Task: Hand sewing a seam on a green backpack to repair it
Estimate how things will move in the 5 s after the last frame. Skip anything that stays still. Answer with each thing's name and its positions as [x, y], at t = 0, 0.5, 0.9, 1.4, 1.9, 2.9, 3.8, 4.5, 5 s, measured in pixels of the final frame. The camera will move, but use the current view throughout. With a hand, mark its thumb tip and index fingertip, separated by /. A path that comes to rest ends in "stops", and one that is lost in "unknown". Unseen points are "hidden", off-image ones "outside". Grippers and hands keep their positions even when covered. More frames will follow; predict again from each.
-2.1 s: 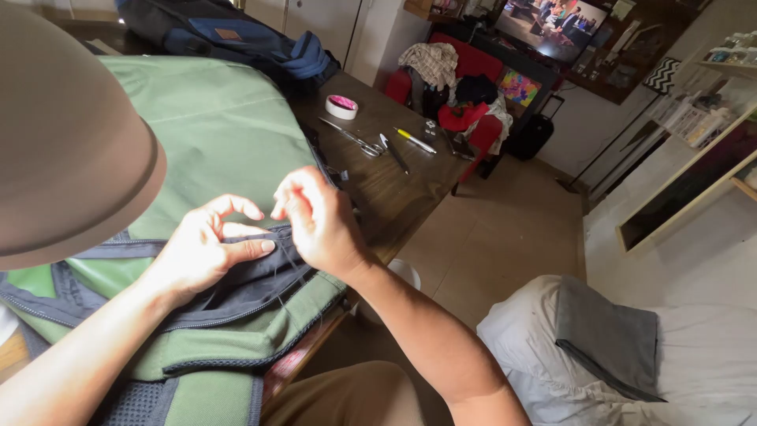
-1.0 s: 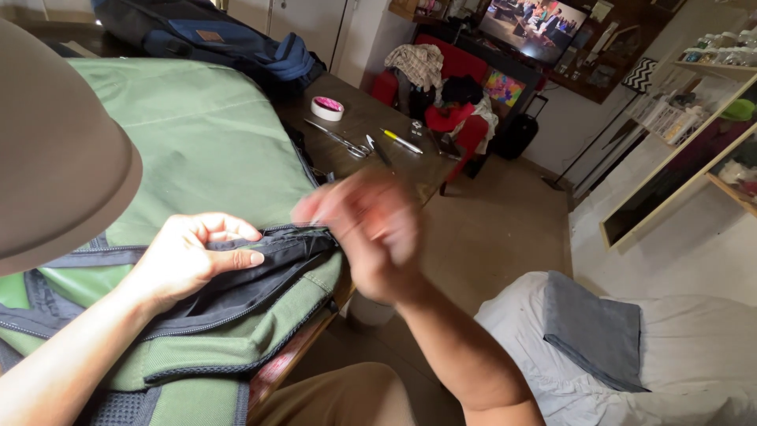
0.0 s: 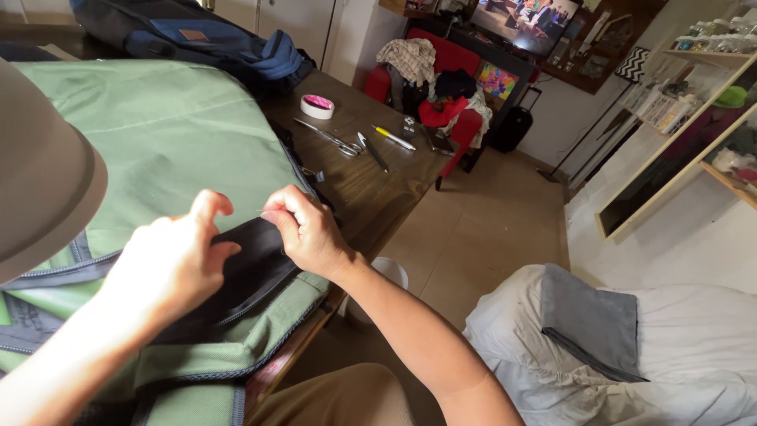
sewing needle with dark thread: [263, 213] [264, 209] [272, 218] [272, 224] [254, 236] [253, 238] [260, 238] stops
green backpack: [166, 219] [165, 224] [174, 260] [185, 259] [180, 261] stops
left hand: [233, 251]/[219, 215] [243, 253]/[221, 237] [240, 248]/[233, 242] [246, 252]/[229, 247] [245, 254]/[240, 248] stops
right hand: [269, 210]/[273, 213] [267, 208]/[270, 212] [275, 211]/[276, 211] [268, 217]/[275, 217] [255, 220]/[256, 229] [253, 229]/[255, 233] [256, 231]/[259, 235] stops

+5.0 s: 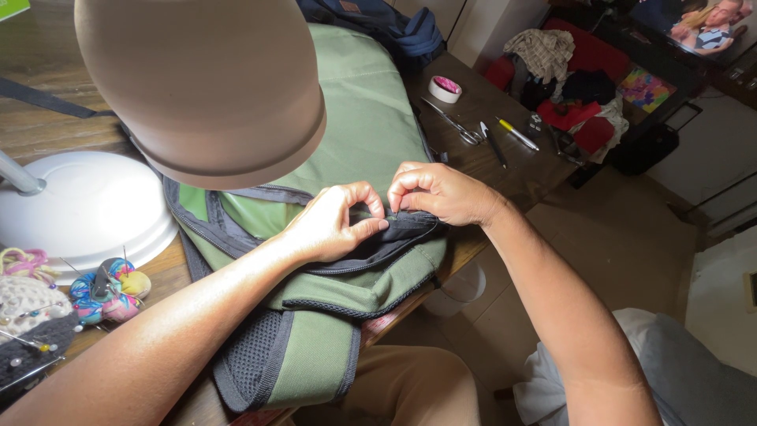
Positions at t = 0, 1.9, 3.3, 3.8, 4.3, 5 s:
sewing needle with dark thread: [394, 214] [594, 392] [386, 214] [383, 212] [379, 209] [388, 201]
green backpack: [331, 213] [340, 209] [334, 204] [333, 205] [334, 205] [330, 179]
left hand: [383, 225]/[379, 217] [389, 219]/[388, 213] [382, 195]/[386, 211] [380, 195]/[386, 209] [378, 194]/[386, 205] [388, 220]/[394, 215]
right hand: [393, 206]/[394, 211] outside [388, 216]/[389, 216] [387, 213]/[390, 213] [383, 211]/[394, 203] [391, 203]/[392, 201]

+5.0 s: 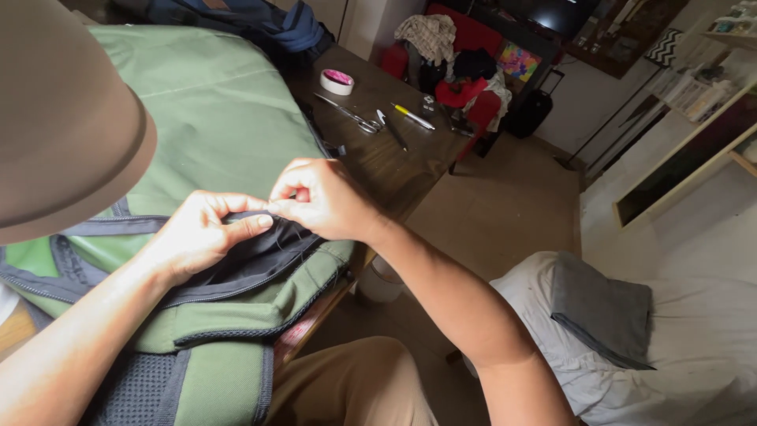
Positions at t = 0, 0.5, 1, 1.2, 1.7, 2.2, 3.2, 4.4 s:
sewing needle with dark thread: [270, 207] [310, 175] [557, 183] [529, 188] [276, 210] [270, 204] stops
green backpack: [201, 195] [209, 189] [205, 190] [203, 191] [198, 192] [207, 223] stops
left hand: [277, 226]/[284, 219] [268, 217]/[281, 221] [266, 217]/[276, 223] [266, 217]/[276, 224] [261, 211]/[274, 213] [265, 226]/[264, 220] [258, 211]/[269, 211] [261, 216]/[270, 216]
right hand: [274, 208]/[275, 206] [315, 174]/[312, 183] [536, 194]/[551, 184] [516, 181]/[523, 181] [285, 205]/[279, 210] [277, 188]/[275, 196] [263, 193]/[269, 199] [266, 195]/[271, 198]

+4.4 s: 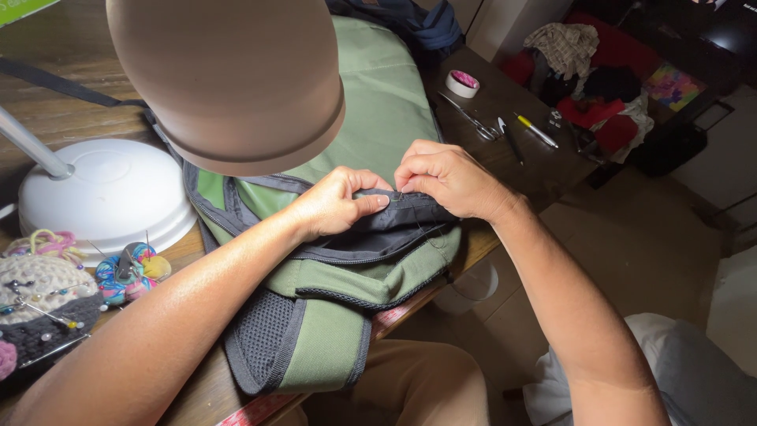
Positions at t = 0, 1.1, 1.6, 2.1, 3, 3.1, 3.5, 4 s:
sewing needle with dark thread: [397, 193] [393, 206] [354, 331] [369, 289] [395, 215] [394, 215] [392, 210] [390, 211]
green backpack: [345, 199] [330, 178] [334, 171] [339, 191] [344, 202] [344, 202] [343, 202] [337, 182]
right hand: [399, 185]/[402, 189] [395, 207]/[393, 207] [338, 380]/[307, 365] unknown

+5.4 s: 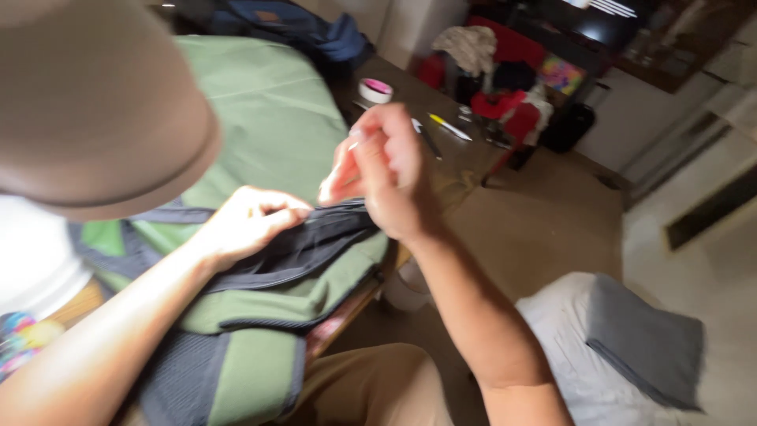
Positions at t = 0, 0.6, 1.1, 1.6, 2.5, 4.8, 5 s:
sewing needle with dark thread: [355, 144] [373, 25] [311, 210] [316, 209] [317, 216] hidden [293, 243]
green backpack: [248, 201] [260, 221] [264, 218] [261, 220] [261, 223] [245, 201] [244, 204]
left hand: [307, 216]/[314, 218] [311, 244]/[295, 227] [307, 222]/[299, 217] [307, 224]/[302, 220] [313, 226]/[307, 222] [307, 221]/[297, 224] [305, 226]/[298, 227]
right hand: [361, 130]/[352, 129] [372, 23]/[381, 20] [315, 192]/[316, 196] [316, 201]/[323, 206] [316, 209]/[322, 211] unknown

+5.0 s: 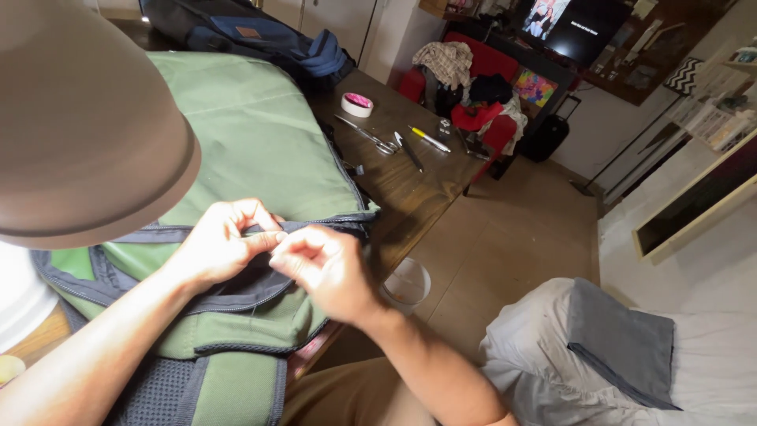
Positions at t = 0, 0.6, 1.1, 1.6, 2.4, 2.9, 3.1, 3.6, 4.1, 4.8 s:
sewing needle with dark thread: [272, 257] [297, 228] [288, 240] [289, 239] [286, 239] [288, 237] [288, 236] [282, 234] [280, 227] [327, 169]
green backpack: [222, 219] [214, 221] [236, 240] [237, 234] [236, 236] [234, 236] [234, 235] [238, 236] [212, 215] [220, 217]
left hand: [285, 239]/[278, 240] [283, 240]/[274, 236] [283, 242]/[274, 233] [281, 235]/[271, 223] [280, 233]/[277, 210] [275, 229]/[283, 216] [273, 222]/[283, 213] [278, 226]/[276, 213] [277, 232]/[261, 216] [286, 233]/[267, 224]
right hand: [271, 258]/[275, 257] [298, 230]/[302, 228] [294, 242]/[296, 244] [293, 241]/[297, 245] [289, 240]/[293, 242] [289, 238]/[294, 239] [288, 237]/[293, 238] [286, 236]/[295, 235] [277, 239]/[284, 217] [333, 161]/[326, 164]

